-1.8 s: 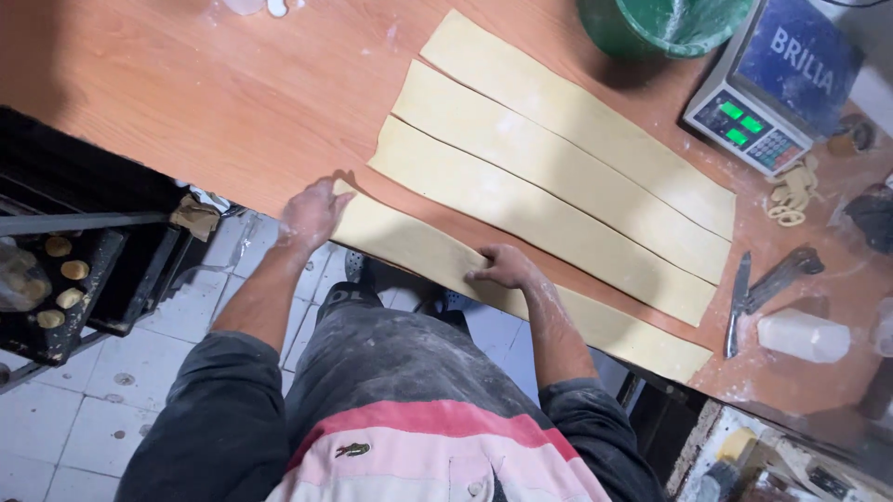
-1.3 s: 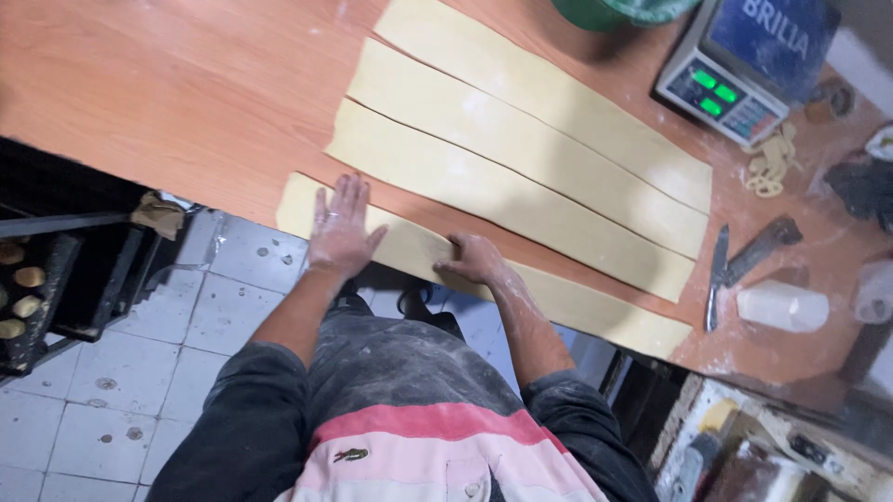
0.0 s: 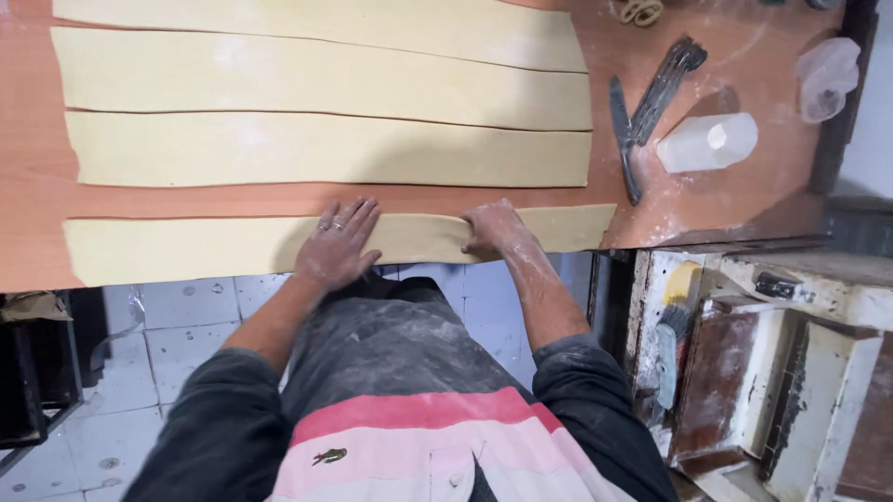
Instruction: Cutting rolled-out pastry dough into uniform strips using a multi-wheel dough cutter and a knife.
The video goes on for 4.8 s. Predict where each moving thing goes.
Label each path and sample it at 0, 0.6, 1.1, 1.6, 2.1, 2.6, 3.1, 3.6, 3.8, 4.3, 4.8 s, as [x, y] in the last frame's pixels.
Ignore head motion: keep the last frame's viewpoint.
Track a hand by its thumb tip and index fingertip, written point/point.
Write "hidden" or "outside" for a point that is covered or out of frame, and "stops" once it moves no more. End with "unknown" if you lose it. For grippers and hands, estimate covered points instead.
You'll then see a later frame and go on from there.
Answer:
long pastry dough strip: [342, 243] [348, 244] [374, 239] [376, 237] [387, 239] [395, 247] [400, 249] [374, 250] stops
long pastry dough strip: [332, 151] [332, 151] [332, 151] [332, 151] [332, 151] [332, 151] [332, 151] [332, 151] [332, 151] [355, 173] [390, 179]
left hand: [381, 253]/[377, 209] [463, 252]/[462, 206] [490, 247]/[483, 203] [509, 251]/[506, 209] [547, 264]/[550, 223] [552, 256]/[550, 216] [568, 266]/[578, 231] [491, 260]/[476, 215] [431, 210]/[405, 167] [172, 185]/[142, 194] [314, 176]/[285, 171]
right hand: [468, 249]/[469, 227] [548, 245]/[553, 228] [596, 249]/[600, 234] [591, 218]/[610, 203] [596, 229]/[615, 211] [604, 229]/[615, 214] [612, 239]/[615, 220] [584, 217]/[598, 194] [571, 183]/[601, 167] [419, 186]/[424, 186] [469, 184]/[492, 173]

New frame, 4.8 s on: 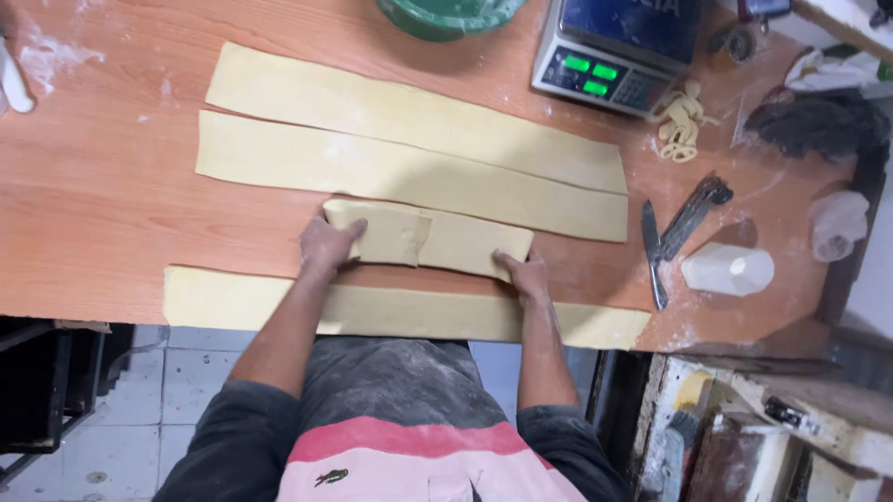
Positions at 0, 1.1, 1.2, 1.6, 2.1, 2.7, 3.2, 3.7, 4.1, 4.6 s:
long pastry dough strip: [426, 238] [442, 296] [437, 304] [402, 330] [428, 339] [434, 339] [433, 343] [433, 333] [436, 325] [429, 320]
left hand: [365, 231]/[336, 220] [371, 316]/[359, 295] [376, 340]/[368, 319] [269, 308]/[294, 296] [320, 327]/[320, 323] [284, 291]/[277, 289] [286, 286]/[277, 284] [299, 313]/[283, 292] [298, 313]/[278, 282] [295, 304]/[281, 273]
right hand: [498, 255]/[518, 247] [415, 288]/[426, 254] [417, 292]/[428, 272] [360, 307]/[358, 290] [412, 335]/[421, 311] [421, 335]/[424, 317] [421, 332]/[424, 316] [420, 332]/[429, 315] [420, 326]/[431, 303] [416, 321]/[427, 299]

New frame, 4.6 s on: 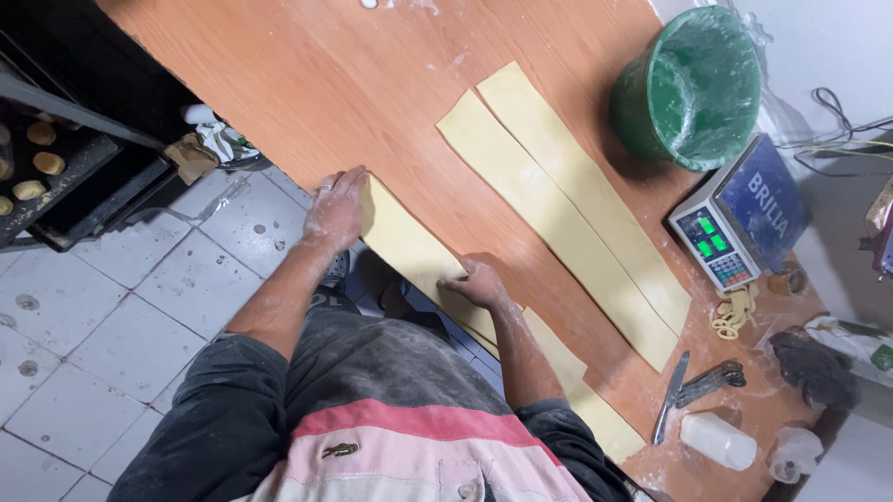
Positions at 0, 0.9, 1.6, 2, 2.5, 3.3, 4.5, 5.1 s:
long pastry dough strip: [460, 293] [453, 287] [446, 265] [434, 257] [437, 258] [441, 267] [425, 251] [443, 278]
left hand: [359, 209]/[366, 177] [423, 247]/[424, 200] [453, 266]/[467, 229] [468, 275]/[489, 238] [479, 292]/[496, 257] [474, 281]/[466, 268] [483, 291]/[498, 252] [528, 360]/[545, 327]
right hand: [441, 290]/[455, 279] [467, 307]/[478, 294] [468, 281]/[486, 272] [486, 301]/[490, 300] [592, 414]/[597, 408] [525, 344]/[526, 331] [523, 351]/[533, 333] [560, 387]/[569, 394]

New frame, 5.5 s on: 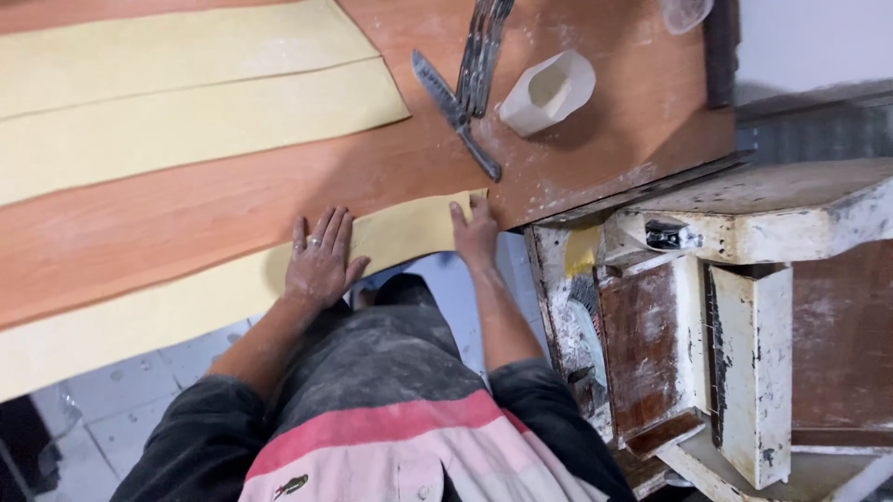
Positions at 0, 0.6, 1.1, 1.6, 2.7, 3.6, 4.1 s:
long pastry dough strip: [230, 291] [233, 277] [219, 275] [180, 295] stops
long pastry dough strip: [167, 130] [167, 130] [167, 130] [167, 130] [97, 167] [147, 240] [253, 270]
left hand: [367, 258]/[348, 217] [368, 236]/[344, 197] [393, 230]/[376, 189] [303, 232]/[259, 201] outside outside [132, 304]/[116, 297]
right hand: [453, 206]/[469, 202] [466, 206]/[478, 203] [441, 208]/[447, 188] [409, 237]/[410, 204] [161, 134]/[173, 129] [297, 213]/[300, 180] [256, 245]/[264, 231]

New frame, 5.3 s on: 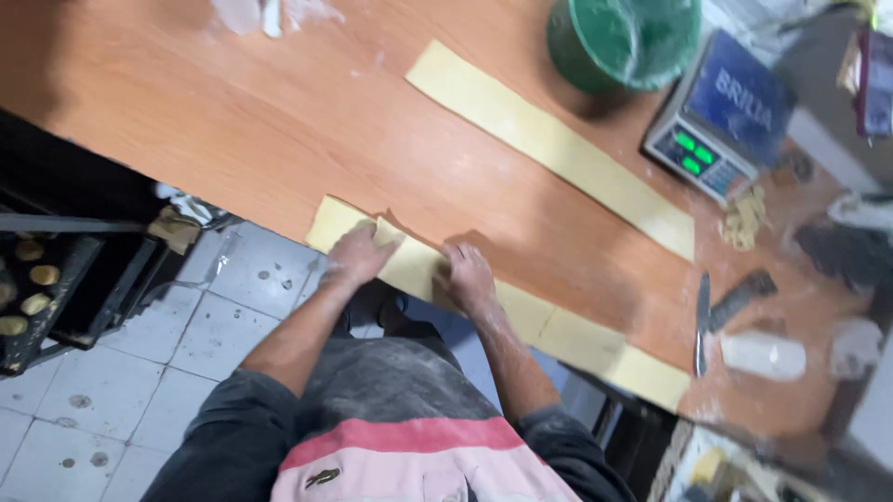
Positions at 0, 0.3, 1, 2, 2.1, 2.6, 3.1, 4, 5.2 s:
long pastry dough strip: [488, 296] [486, 313] [474, 295] [470, 285] [466, 283] [482, 287] [492, 284] [521, 292] [566, 311]
left hand: [396, 245]/[376, 233] [414, 255]/[401, 261] [335, 206]/[328, 210] [385, 232]/[388, 198] [388, 240]/[382, 193] [429, 270]/[430, 229] [509, 298]/[515, 268] [566, 326]/[574, 289] [623, 343]/[638, 322]
right hand: [437, 281]/[443, 251] [441, 291]/[446, 280] [424, 279]/[434, 267] [443, 282]/[450, 268] [447, 285]/[455, 270] [498, 299]/[507, 288] [529, 315]/[563, 306] [650, 357]/[654, 362] [676, 365]/[674, 369]

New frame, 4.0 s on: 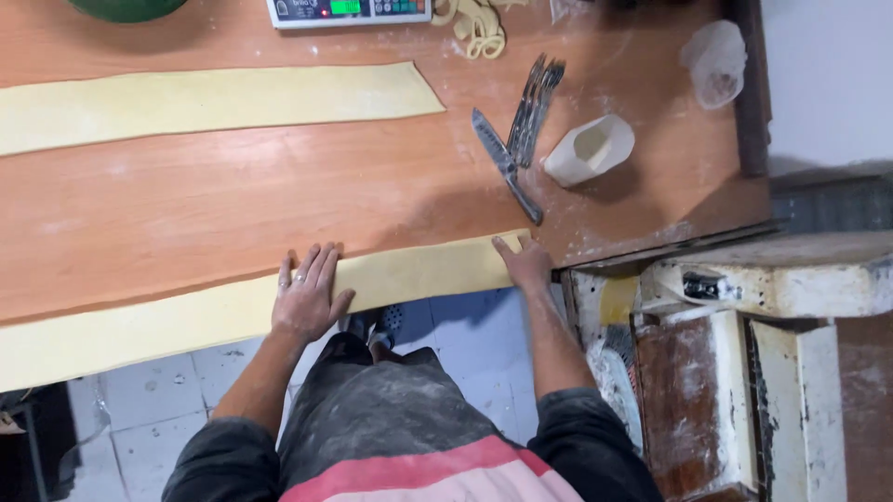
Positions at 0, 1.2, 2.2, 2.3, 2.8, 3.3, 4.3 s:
long pastry dough strip: [258, 305] [302, 295] [252, 285] stops
long pastry dough strip: [188, 102] [188, 102] [188, 102] [188, 102] [188, 102] [235, 100] [189, 122]
left hand: [353, 293]/[334, 252] [425, 265]/[422, 234] [238, 255]/[179, 216] [132, 253]/[48, 238] [90, 202]/[18, 204] [34, 112]/[18, 122] [33, 130]/[27, 127]
right hand: [495, 244]/[516, 241] [525, 233]/[534, 235] [392, 273]/[393, 236] [390, 274]/[389, 237] [439, 129]/[466, 102] [417, 82]/[435, 75] [313, 117]/[330, 86]

